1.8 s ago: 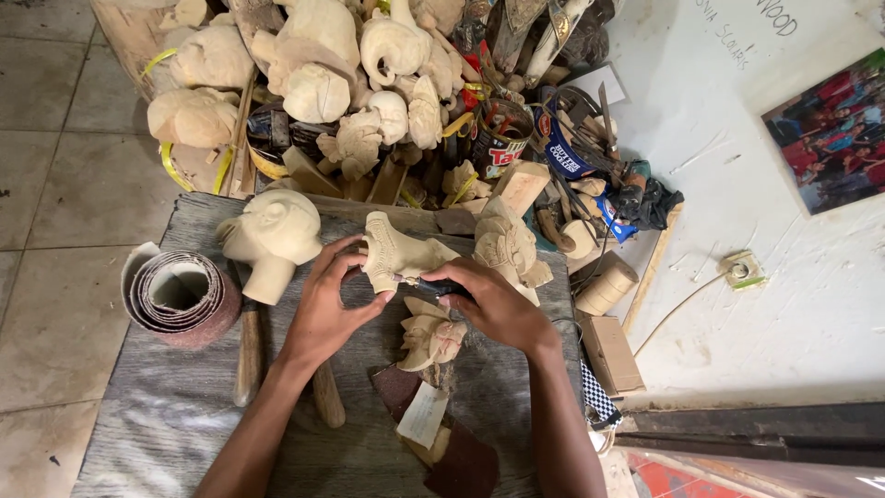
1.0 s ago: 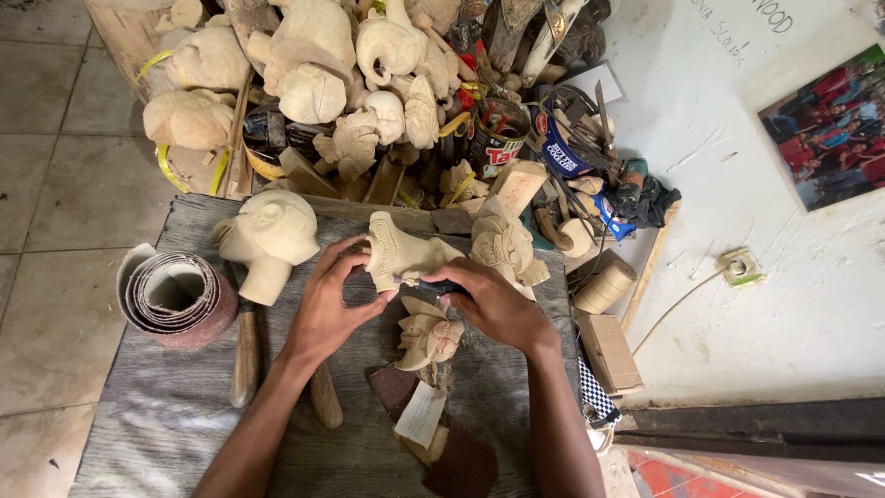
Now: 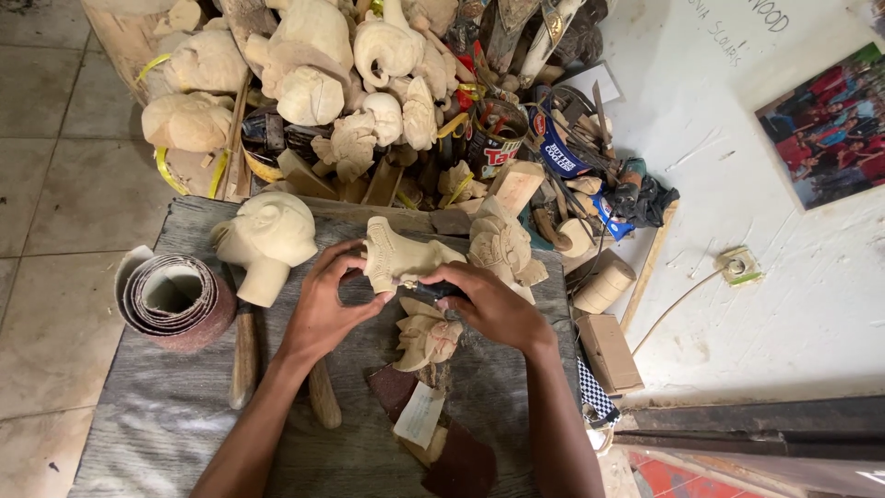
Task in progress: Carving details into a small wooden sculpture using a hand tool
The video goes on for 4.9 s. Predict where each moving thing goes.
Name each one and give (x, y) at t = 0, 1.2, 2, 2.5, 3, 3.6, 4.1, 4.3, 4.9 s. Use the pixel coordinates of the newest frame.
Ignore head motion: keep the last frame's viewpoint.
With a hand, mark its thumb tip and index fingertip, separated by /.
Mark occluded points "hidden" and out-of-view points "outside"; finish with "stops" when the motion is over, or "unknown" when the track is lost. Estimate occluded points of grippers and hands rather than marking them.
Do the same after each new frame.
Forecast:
right hand: (434, 300)/(424, 292) (430, 297)/(415, 286) (432, 305)/(420, 294) (431, 306)/(419, 292) (428, 302)/(413, 294) (439, 291)/(415, 279) (440, 293)/(410, 277) stops

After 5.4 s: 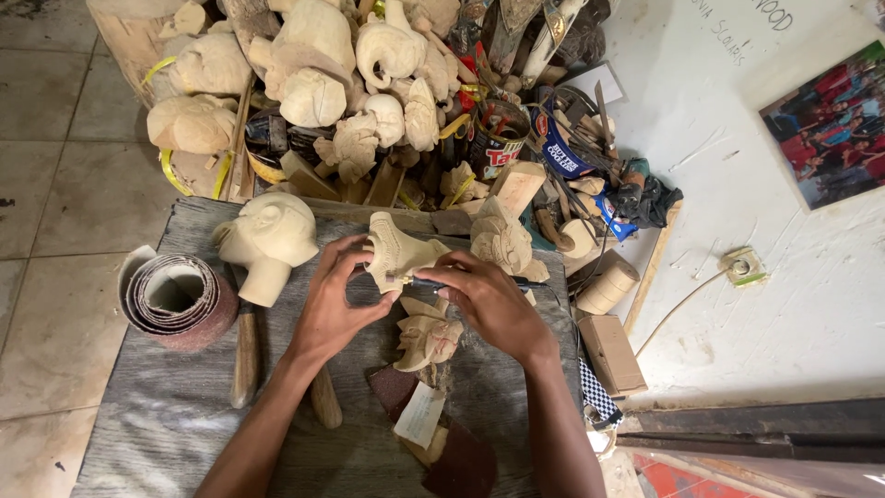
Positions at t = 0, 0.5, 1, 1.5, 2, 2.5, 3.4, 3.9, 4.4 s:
pale carved wooden torso: (401, 252) (399, 239) (397, 237) (401, 236) (404, 237) (406, 234) stops
black handheld rotary carving tool: (436, 282) (452, 270) (450, 267) (453, 269) (456, 267) (460, 262) (461, 263) (464, 260) (473, 251)
left hand: (395, 297)/(371, 261) (405, 284)/(390, 232) (397, 279)/(390, 229) (400, 283)/(397, 231) (405, 284)/(402, 230) (408, 272)/(402, 218) (410, 272)/(404, 219) (417, 280)/(416, 220) (417, 277)/(412, 217)
right hand: (446, 292)/(413, 273) (459, 282)/(432, 254) (456, 276)/(428, 248) (455, 277)/(429, 252) (461, 277)/(435, 251) (467, 272)/(444, 245) (465, 273)/(439, 247) (472, 270)/(443, 245) (480, 266)/(456, 242)

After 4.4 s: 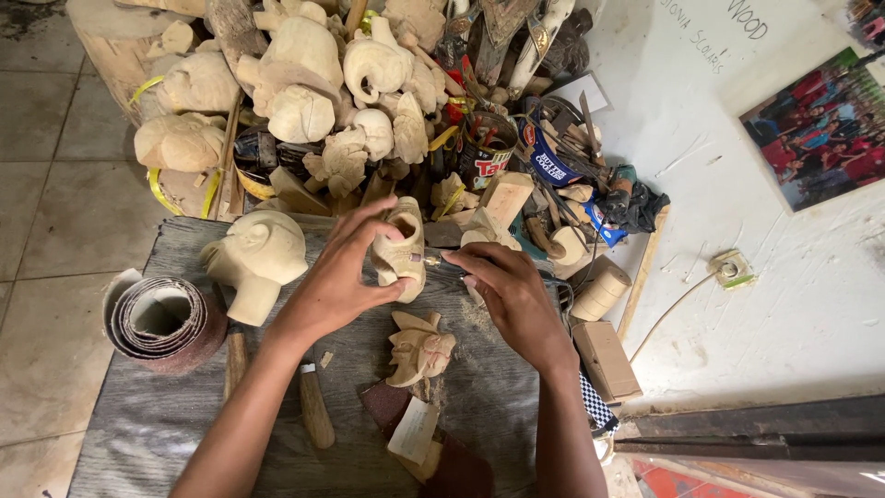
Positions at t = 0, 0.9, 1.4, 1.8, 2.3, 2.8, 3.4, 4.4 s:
black handheld rotary carving tool: (462, 264) (451, 272) (453, 274) (448, 276) (450, 275) (447, 277) stops
right hand: (470, 279)/(444, 255) (467, 283)/(436, 262) (468, 284)/(437, 265) (462, 289)/(431, 266) (464, 287)/(434, 265) (460, 289)/(432, 266) (459, 289)/(430, 266) (451, 289)/(424, 265)

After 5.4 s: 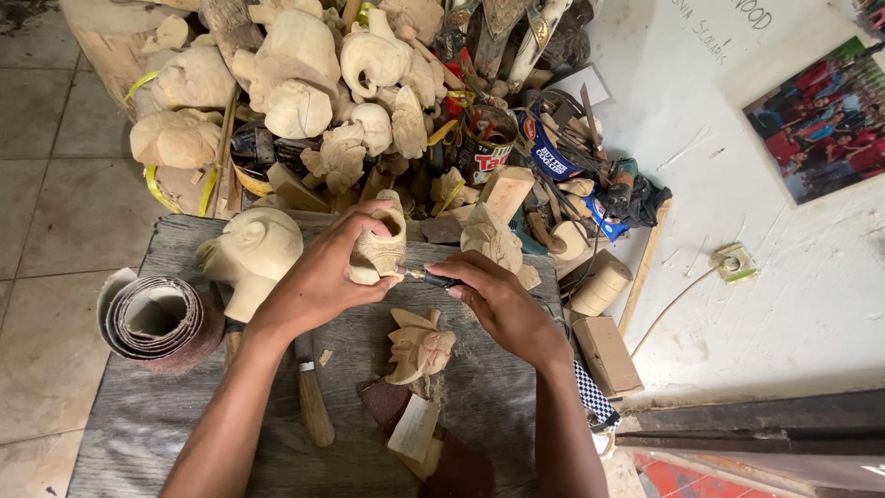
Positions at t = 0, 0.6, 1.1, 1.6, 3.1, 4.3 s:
right hand: (451, 288)/(424, 268) (450, 286)/(424, 266) (447, 286)/(427, 266) (446, 292)/(426, 275) (447, 292)/(429, 273) (458, 282)/(435, 252)

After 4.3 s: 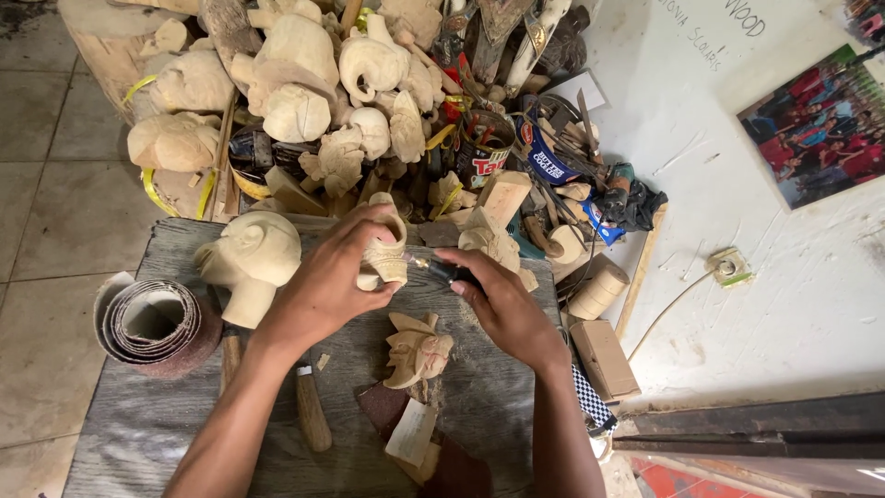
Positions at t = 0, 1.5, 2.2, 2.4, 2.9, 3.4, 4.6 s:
right hand: (458, 285)/(434, 255) (449, 285)/(420, 264) (450, 286)/(418, 270) (450, 284)/(422, 266) (454, 288)/(423, 276) stops

